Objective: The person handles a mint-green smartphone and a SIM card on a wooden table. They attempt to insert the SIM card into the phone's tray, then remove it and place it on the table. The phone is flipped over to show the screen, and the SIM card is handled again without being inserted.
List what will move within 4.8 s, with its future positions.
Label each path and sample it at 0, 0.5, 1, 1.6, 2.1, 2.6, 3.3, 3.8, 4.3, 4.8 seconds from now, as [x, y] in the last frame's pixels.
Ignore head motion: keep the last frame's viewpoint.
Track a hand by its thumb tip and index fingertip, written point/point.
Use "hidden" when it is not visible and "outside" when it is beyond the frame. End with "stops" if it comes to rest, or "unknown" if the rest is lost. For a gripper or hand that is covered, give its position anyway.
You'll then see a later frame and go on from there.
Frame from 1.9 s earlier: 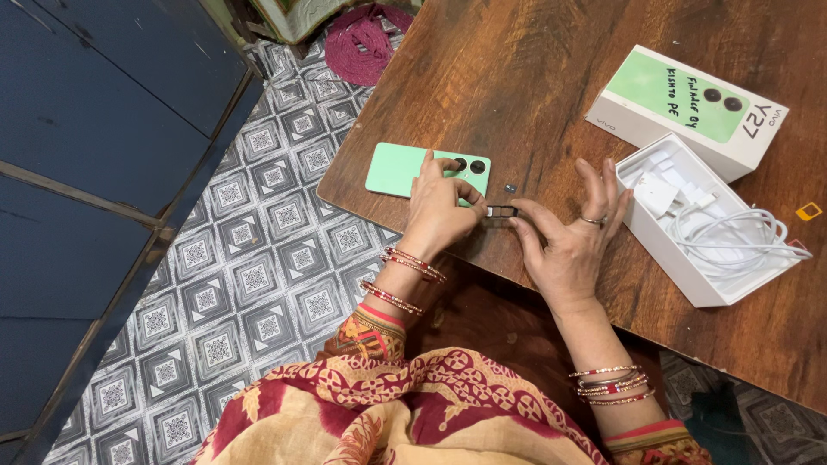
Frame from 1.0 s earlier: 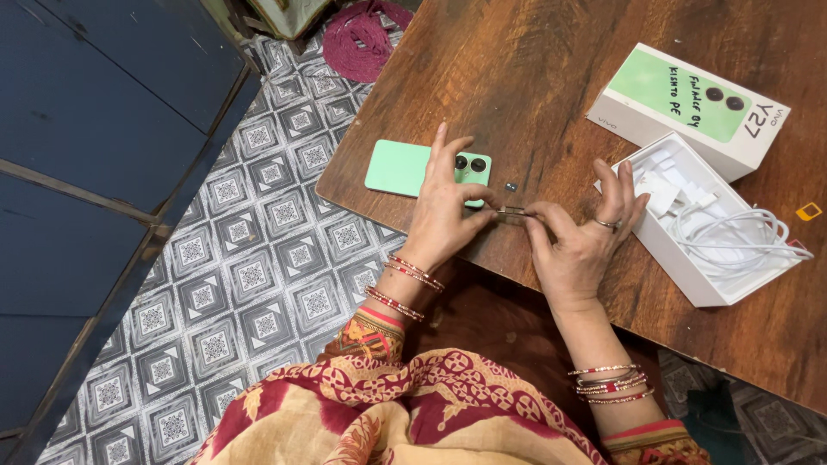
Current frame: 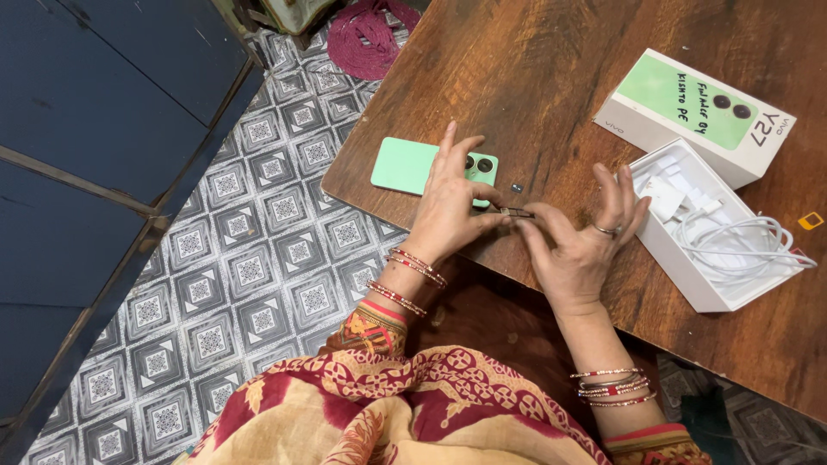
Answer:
left hand: [502, 224]/[498, 204] [503, 227]/[499, 209] [506, 228]/[499, 213] [504, 226]/[498, 210] [492, 227]/[493, 213] [492, 226]/[490, 216] [487, 229]/[482, 216] [484, 231]/[479, 217] [508, 220]/[499, 214] [487, 224]/[492, 213]
right hand: [519, 222]/[533, 224] [510, 224]/[516, 222] [513, 226]/[517, 222] [520, 222]/[526, 222] stops

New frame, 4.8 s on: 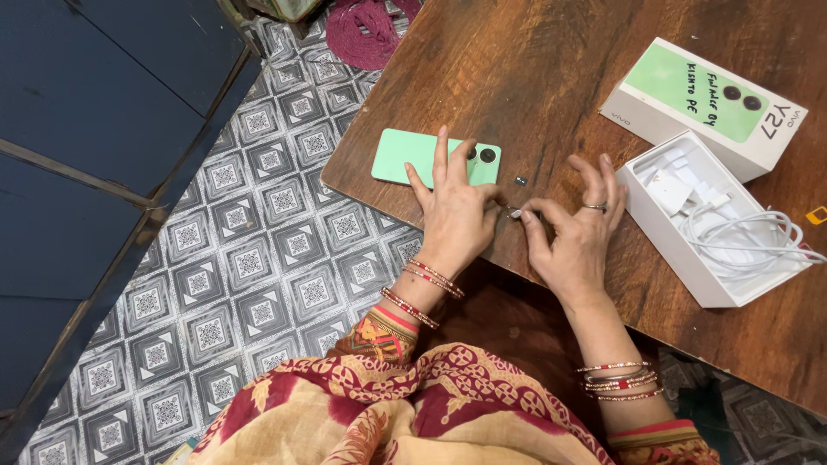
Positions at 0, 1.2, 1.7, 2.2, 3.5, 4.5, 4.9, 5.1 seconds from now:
left hand: [493, 215]/[498, 205] [508, 214]/[505, 213] [510, 216]/[506, 215] [506, 218]/[506, 212] [503, 216]/[508, 207] [499, 216]/[502, 209] [510, 223]/[510, 210] [511, 224]/[514, 212]

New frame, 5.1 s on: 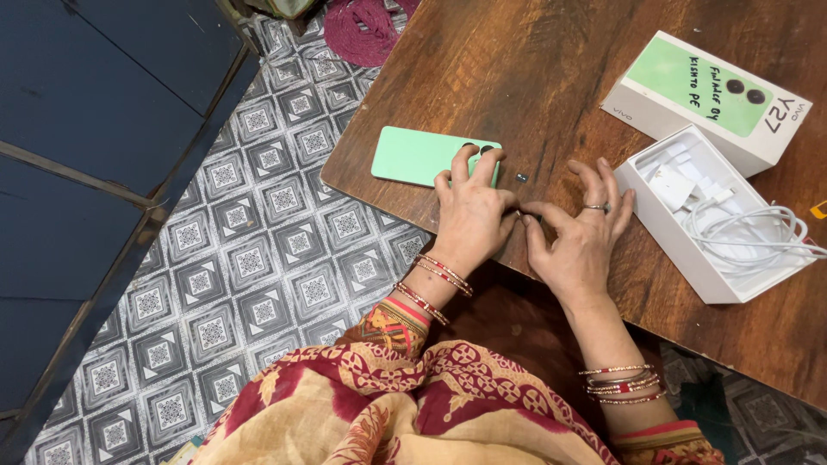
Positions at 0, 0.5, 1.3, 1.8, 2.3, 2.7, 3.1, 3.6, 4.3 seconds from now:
left hand: [511, 221]/[514, 209] [504, 213]/[514, 204] [508, 223]/[511, 204] [507, 226]/[511, 203] [506, 226]/[513, 210] [499, 230]/[513, 210] stops

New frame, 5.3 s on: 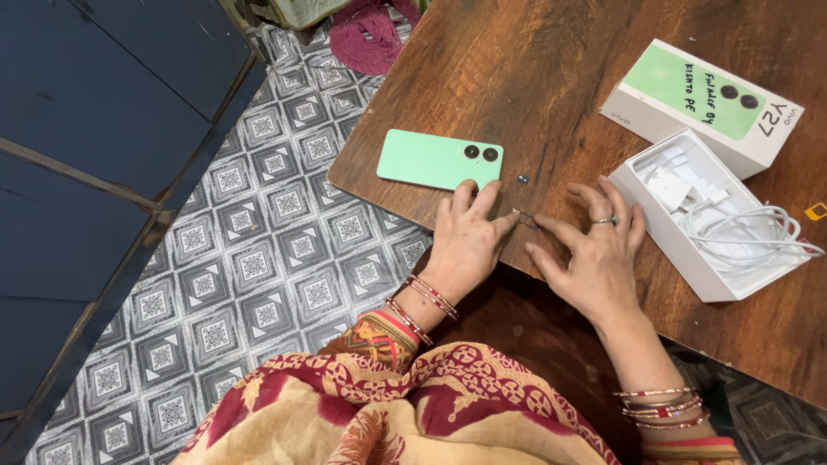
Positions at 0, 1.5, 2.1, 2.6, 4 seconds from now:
black SIM tray: [526, 220] [527, 243] [530, 236] [524, 238] [536, 229]
small white SIM card: [516, 212] hidden [521, 237] [514, 243] [523, 231]
left hand: [501, 234]/[515, 215] [510, 242]/[513, 234] [516, 237]/[507, 229] [514, 242]/[508, 232] [513, 231]/[511, 163]
right hand: [530, 254]/[540, 230] [536, 254]/[545, 249] [543, 238]/[554, 235] [540, 237]/[549, 231] [550, 231]/[561, 231]

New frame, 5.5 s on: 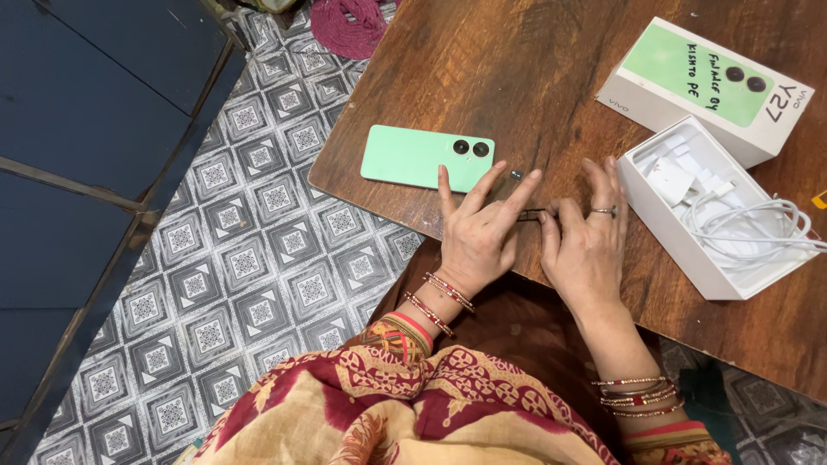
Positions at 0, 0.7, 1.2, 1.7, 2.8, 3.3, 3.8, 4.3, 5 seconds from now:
left hand: [510, 220]/[534, 170] [512, 222]/[520, 165] [509, 222]/[515, 164] [507, 228]/[518, 169] [505, 226]/[507, 170] [505, 221]/[506, 167] [509, 217]/[497, 163] [511, 227]/[517, 177] [506, 230]/[524, 181]
right hand: [545, 215]/[555, 212] [550, 214]/[561, 217] [559, 221]/[571, 224] [532, 238]/[531, 218] [523, 226]/[532, 217] [522, 226]/[531, 223] [523, 225]/[531, 222] [546, 212]/[549, 213] [547, 232]/[541, 223]

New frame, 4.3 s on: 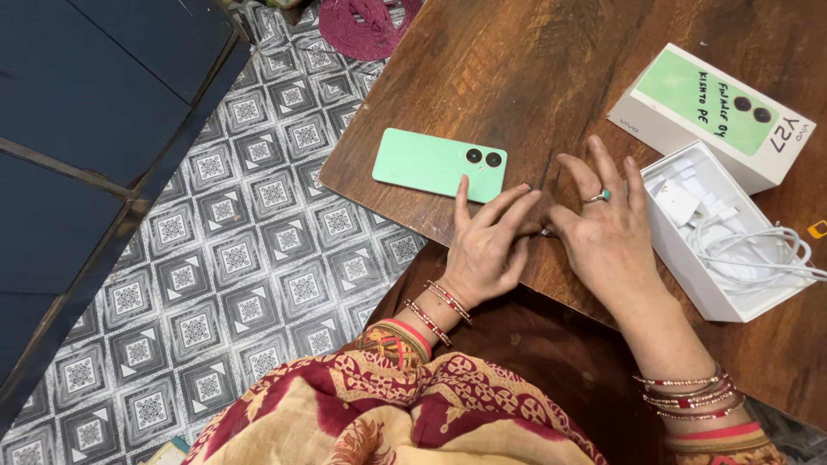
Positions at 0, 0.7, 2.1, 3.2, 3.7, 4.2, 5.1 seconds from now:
left hand: [522, 240]/[533, 191] [516, 243]/[539, 195] [521, 238]/[530, 185] [520, 236]/[530, 184] [526, 235]/[521, 174] stops
right hand: [558, 227]/[561, 228] [557, 246]/[551, 237] [536, 244]/[544, 230] [538, 242]/[546, 228] stops

